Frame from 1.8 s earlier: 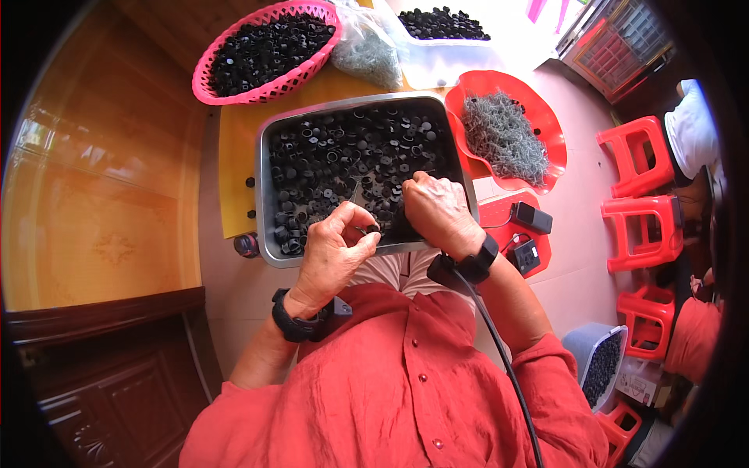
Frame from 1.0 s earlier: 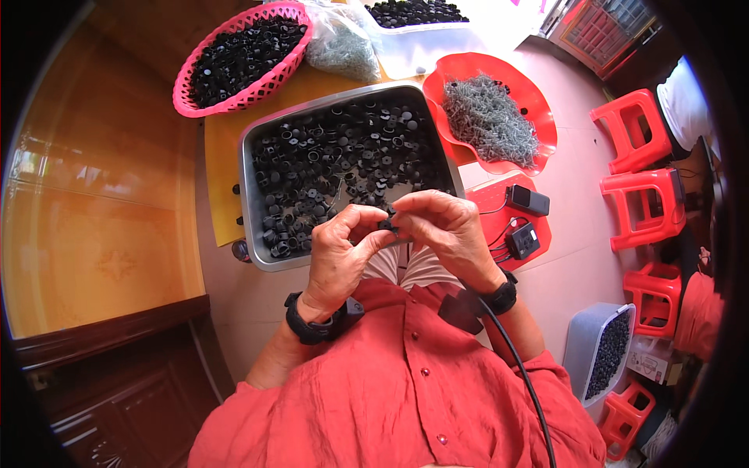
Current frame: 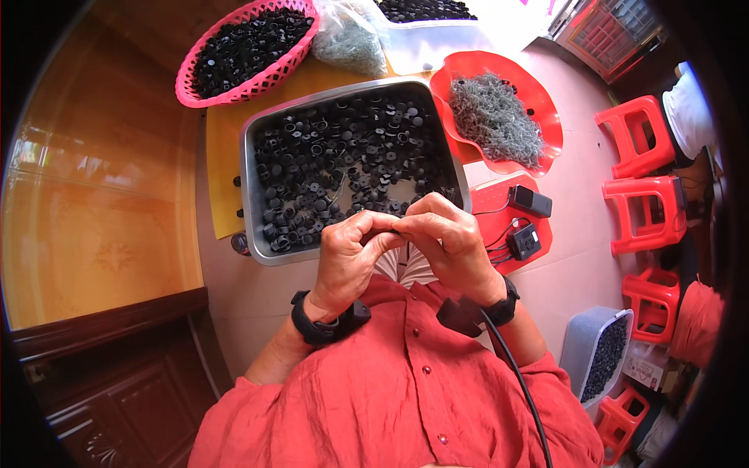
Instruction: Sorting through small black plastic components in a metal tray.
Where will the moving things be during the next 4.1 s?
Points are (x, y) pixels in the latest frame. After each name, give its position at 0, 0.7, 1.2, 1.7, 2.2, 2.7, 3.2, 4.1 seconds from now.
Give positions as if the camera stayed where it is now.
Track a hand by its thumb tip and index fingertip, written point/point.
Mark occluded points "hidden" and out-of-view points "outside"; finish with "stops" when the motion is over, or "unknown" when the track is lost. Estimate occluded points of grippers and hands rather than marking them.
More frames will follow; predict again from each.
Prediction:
small black plastic cap: (405, 220) (418, 214) (426, 211) (421, 212) (400, 215) (402, 211) (401, 217) (410, 216)
small black plastic ring cap: hidden hidden hidden (365, 201) (385, 211) (390, 212) (394, 216) (406, 216)
left hand: (400, 235)/(401, 223) (384, 214)/(377, 178) (326, 207)/(316, 198) (361, 208)/(359, 197) (372, 216)/(379, 198) (377, 214)/(385, 202) (389, 222)/(391, 204) (403, 227)/(395, 191)
right hand: (408, 233)/(399, 223) (437, 204)/(429, 199) (443, 204)/(433, 201) (431, 213)/(424, 200) (410, 217)/(407, 205) (409, 214)/(408, 203) (407, 221)/(406, 211) (427, 210)/(421, 212)

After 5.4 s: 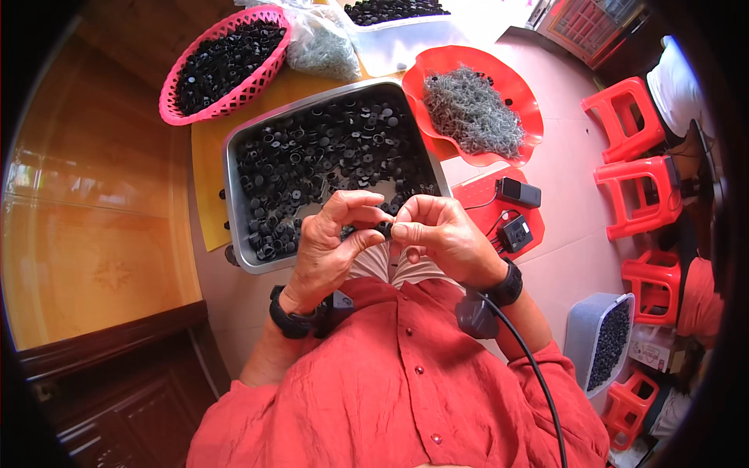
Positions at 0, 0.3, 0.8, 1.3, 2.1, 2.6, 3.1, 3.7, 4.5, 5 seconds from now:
small black plastic cap: (389, 230) (387, 236) (387, 235) (382, 202) hidden hidden hidden hidden hidden hidden
small black plastic ring cap: (384, 230) (382, 236) (384, 235) (379, 202) hidden hidden hidden hidden hidden hidden
small black plastic cap: hidden hidden hidden hidden hidden hidden (345, 193) (323, 203) (317, 208) (316, 206)
left hand: (378, 234)/(378, 198) (380, 241)/(383, 209) (381, 240)/(376, 214) (372, 206)/(379, 184) (359, 164)/(358, 159) (369, 193)/(370, 175) (338, 189)/(342, 185) (311, 195)/(322, 191) (306, 190)/(322, 186) (303, 192)/(318, 187)
right hand: (397, 226)/(398, 230) (394, 233)/(398, 235) (396, 229)/(401, 227) (394, 221)/(395, 217) (409, 193)/(399, 189) (383, 181)/(380, 176) (385, 188)/(381, 171) (370, 198)/(363, 194) (361, 191)/(358, 181) (367, 195)/(362, 188)

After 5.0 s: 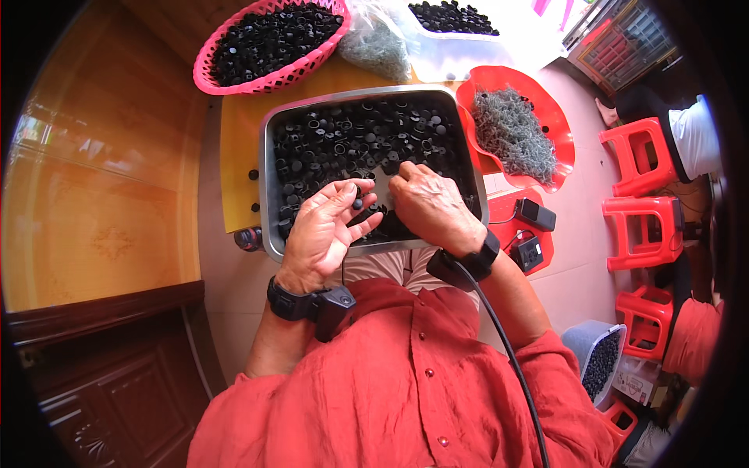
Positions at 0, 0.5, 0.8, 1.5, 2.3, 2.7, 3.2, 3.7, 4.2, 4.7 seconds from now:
small black plastic cap: (357, 202) hidden hidden hidden (418, 210) (410, 218) (408, 225) (411, 232) (441, 212) (463, 212)
small metal wire spring: hidden (400, 197) hidden hidden (425, 207) (418, 217) (413, 225) (425, 216) (439, 207) (460, 210)
left hand: (346, 185)/(361, 183) (396, 197)/(400, 190) (403, 198)/(401, 198) (390, 192)/(395, 196) (411, 206)/(417, 200) (408, 221)/(411, 202) (408, 234)/(410, 216) (408, 236)/(416, 221) (422, 206)/(426, 187) (361, 181)/(353, 166)
right hand: (405, 198)/(400, 191) (408, 201)/(409, 199) (409, 205)/(414, 200) (429, 202)/(427, 194) (431, 213)/(434, 205) (429, 222)/(430, 212) (424, 234)/(428, 223) (424, 235)/(426, 228) (458, 207)/(452, 204) (478, 216)/(469, 205)

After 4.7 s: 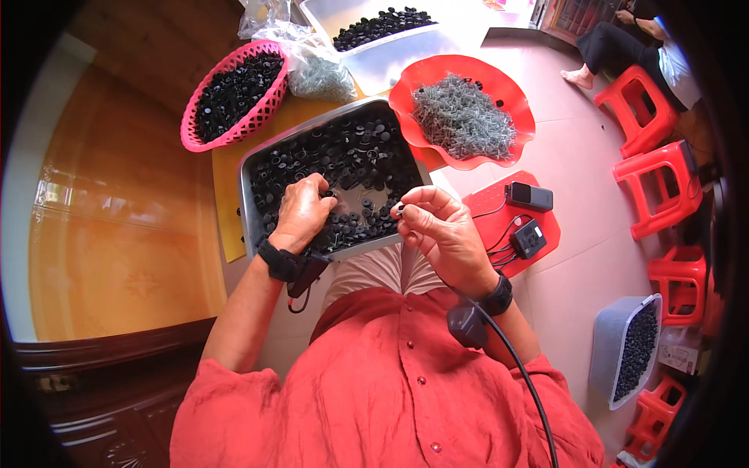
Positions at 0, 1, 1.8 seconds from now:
small black plastic cap: (400, 208) (380, 224) (376, 228)
small metal wire spring: (397, 207) (376, 222) (372, 227)
left hand: (331, 200)/(323, 188) (365, 230)/(368, 220) (359, 235)/(362, 221)
right hand: (414, 209)/(408, 201) (387, 227)/(384, 217) (385, 227)/(382, 217)

